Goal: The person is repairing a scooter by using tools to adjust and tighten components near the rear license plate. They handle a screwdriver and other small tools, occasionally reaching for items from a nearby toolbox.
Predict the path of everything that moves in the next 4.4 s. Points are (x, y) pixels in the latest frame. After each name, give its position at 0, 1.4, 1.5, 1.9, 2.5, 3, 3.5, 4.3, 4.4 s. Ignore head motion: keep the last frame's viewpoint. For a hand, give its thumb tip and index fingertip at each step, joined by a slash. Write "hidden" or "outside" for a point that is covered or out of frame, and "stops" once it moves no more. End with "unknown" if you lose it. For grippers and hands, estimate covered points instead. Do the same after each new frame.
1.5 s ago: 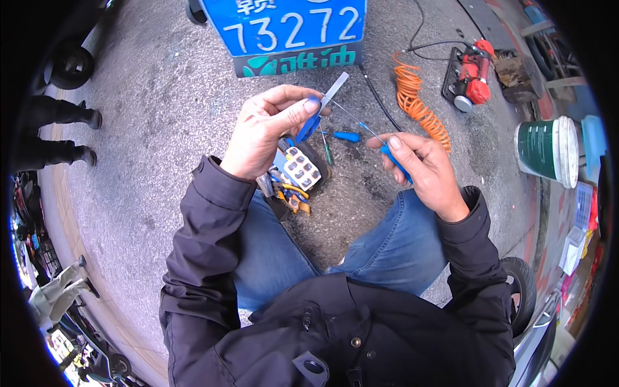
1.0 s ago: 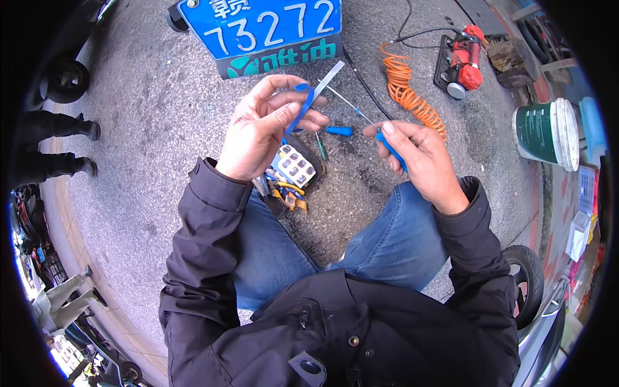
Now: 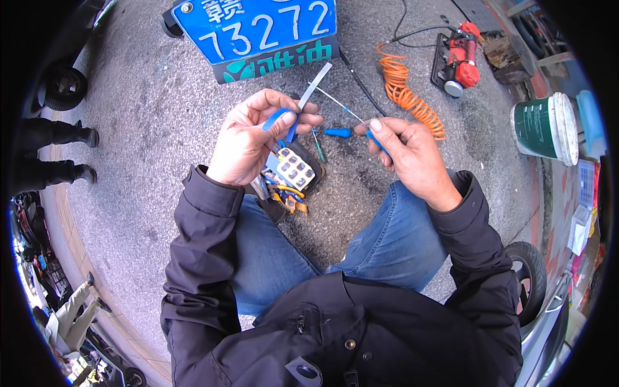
blue-handled tire plug insertion tool: (372, 137) (397, 139) (396, 138) (364, 137) (333, 113) (319, 113) (303, 118) (296, 116) (296, 116)
tire repair strip with blue backing: (307, 95) (319, 91) (318, 92) (297, 121) (324, 115) (298, 93) (285, 102) (280, 101) (280, 101)
glue can cap with blue brush: hidden hidden hidden (272, 105) (264, 105) (247, 100) stops
left hand: (291, 114)/(297, 107) (302, 107)/(302, 101) (301, 110)/(299, 101) (281, 137)/(280, 115) (265, 113)/(262, 100) (249, 106)/(252, 91) (243, 105)/(252, 90) stops
right hand: (370, 125)/(357, 135) (376, 126)/(374, 127) (374, 127)/(373, 127) (351, 140)/(353, 133) (331, 115)/(346, 117) (314, 116)/(317, 107) (299, 122)/(304, 114) (291, 119)/(296, 112) (291, 120)/(297, 113)

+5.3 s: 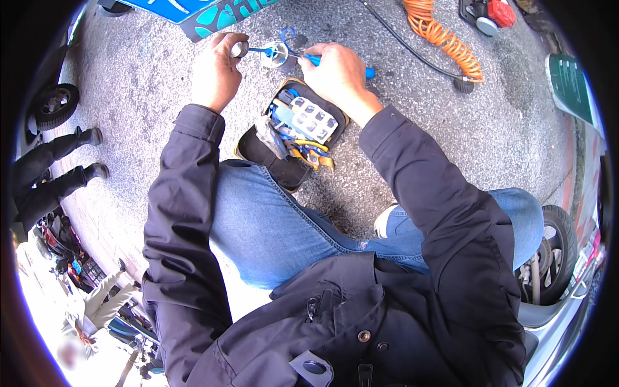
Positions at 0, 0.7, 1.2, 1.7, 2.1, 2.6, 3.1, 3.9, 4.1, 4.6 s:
blue-handled tire plug insertion tool: (312, 60) (313, 60) (328, 50) (347, 49) (318, 58) (307, 61) (309, 60) (317, 58) stops
tire repair strip with blue backing: (285, 46) (285, 47) (288, 46) (293, 51) (283, 63) (271, 63) stops
right hand: (301, 60)/(309, 54) (302, 60)/(310, 53) (315, 53)/(322, 48) (342, 37)/(343, 53) (311, 59)/(320, 64) (299, 62)/(307, 65) (299, 61)/(307, 64) (302, 61)/(309, 58) stops

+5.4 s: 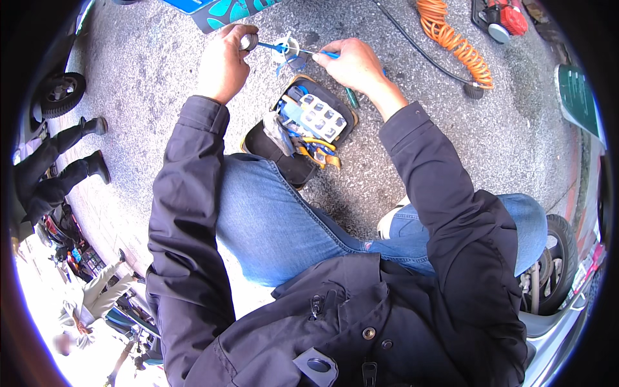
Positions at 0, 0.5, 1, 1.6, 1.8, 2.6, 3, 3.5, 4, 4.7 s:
blue-handled tire plug insertion tool: (330, 54) (328, 54) (329, 54) (331, 55) (331, 55) (331, 56) (332, 56) (329, 55) (346, 46) (348, 22)
tire repair strip with blue backing: (286, 57) (285, 57) (285, 57) (286, 58) (285, 57) (286, 57) (286, 58) (285, 59) (300, 49) (325, 8)
glue can cap with blue brush: (249, 42) (250, 40) (249, 40) (250, 39) (249, 40) (252, 40) (247, 40) (250, 41) (264, 41) (267, 45)
left hand: (239, 52)/(256, 30) (240, 50)/(257, 29) (240, 50)/(256, 29) (240, 49)/(257, 28) (239, 49)/(256, 29) (243, 49)/(260, 28) (236, 52)/(255, 29) (239, 51)/(257, 30) (255, 47)/(271, 31) (265, 56)/(275, 38)
right hand: (316, 58)/(323, 53) (315, 58)/(323, 53) (315, 58)/(323, 54) (316, 58)/(324, 55) (315, 58)/(323, 55) (315, 58)/(323, 56) (315, 58)/(322, 56) (317, 58)/(326, 56) (337, 47)/(342, 48) (352, 22)/(353, 38)

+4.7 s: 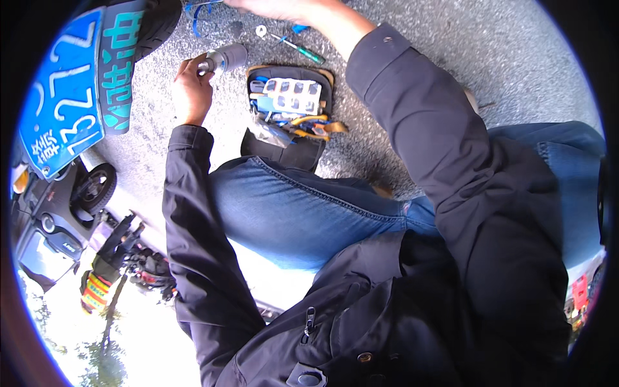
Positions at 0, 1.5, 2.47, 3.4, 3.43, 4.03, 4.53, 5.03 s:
blue-handled tire plug insertion tool: (232, 2) (209, 42) (200, 51) (195, 57) (195, 57) (183, 58) (173, 50) hidden
tire repair strip with blue backing: (198, 14) (176, 45) (171, 52) (173, 47) (174, 46) (168, 52) (163, 52) hidden
left hand: (211, 75)/(206, 55) (156, 55)/(143, 49) (156, 49)/(133, 46) (136, 53)/(130, 44) (137, 54)/(130, 44) (157, 52)/(136, 44) (139, 55)/(133, 46) (149, 53)/(142, 47)
right hand: (233, 1)/(256, 9) (195, 45)/(209, 45) (188, 53)/(194, 54) (182, 45)/(177, 56) (182, 45)/(178, 56) (171, 40)/(167, 55) (164, 43)/(168, 51) (162, 39)/(168, 49)

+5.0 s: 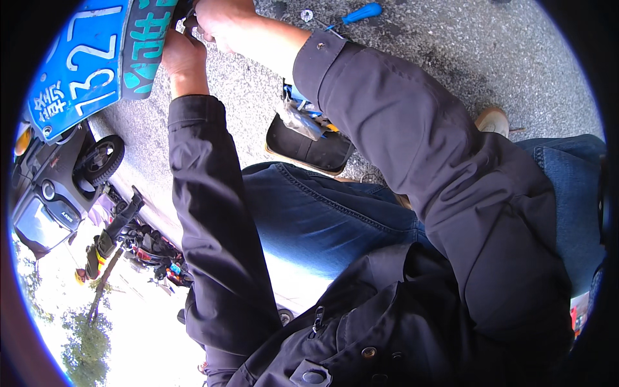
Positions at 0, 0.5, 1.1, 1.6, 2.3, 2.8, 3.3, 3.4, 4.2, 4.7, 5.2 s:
blue-handled tire plug insertion tool: hidden hidden hidden hidden (210, 20) (225, 25) (234, 31) (236, 33) (233, 35) stops
tire repair strip with blue backing: hidden hidden hidden hidden (198, 12) (208, 5) stops
left hand: (178, 21)/(171, 13) (183, 20)/(174, 11) (199, 17)/(178, 14) (195, 18)/(175, 11) (179, 1)/outside outside outside outside outside outside outside
right hand: (196, 5)/(201, 18) outside/(190, 13) outside/(182, 10) outside/(180, 6) (208, 16)/(220, 36) (224, 16)/(223, 43) (235, 15)/(219, 34) (234, 17)/(221, 37) (232, 30)/(237, 58) stops

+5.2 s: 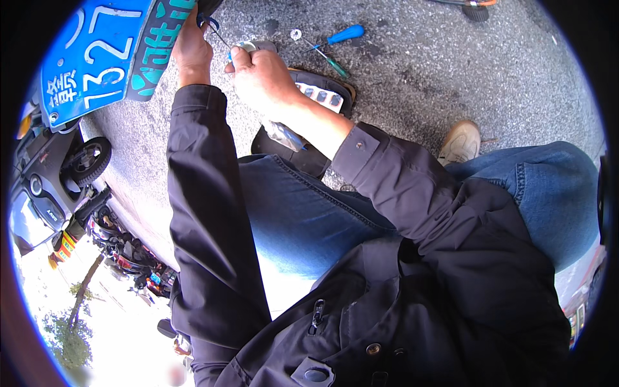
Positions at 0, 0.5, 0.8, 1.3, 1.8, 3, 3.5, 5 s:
blue-handled tire plug insertion tool: (230, 54) (236, 44) (276, 40) (243, 13) (243, 13) (243, 13) (243, 13) (257, 58)
small light-blue cutter blade: hidden hidden (285, 108) (285, 108) (282, 106) hidden (342, 12) (309, 8)
left hand: (186, 9)/(186, 3) (199, 5)/(201, 7) (192, 41)/(203, 48) (199, 54)/(200, 65) (205, 51)/(196, 60) (203, 11)/(175, 24) (199, 21)/(167, 34) (195, 26)/(183, 29)
right hand: (229, 50)/(229, 77) (231, 45)/(238, 63) (279, 49)/(297, 37) (307, 121)/(310, 115) (302, 117)/(307, 112) (373, 27)/(370, 20) (341, 21)/(340, 16) outside

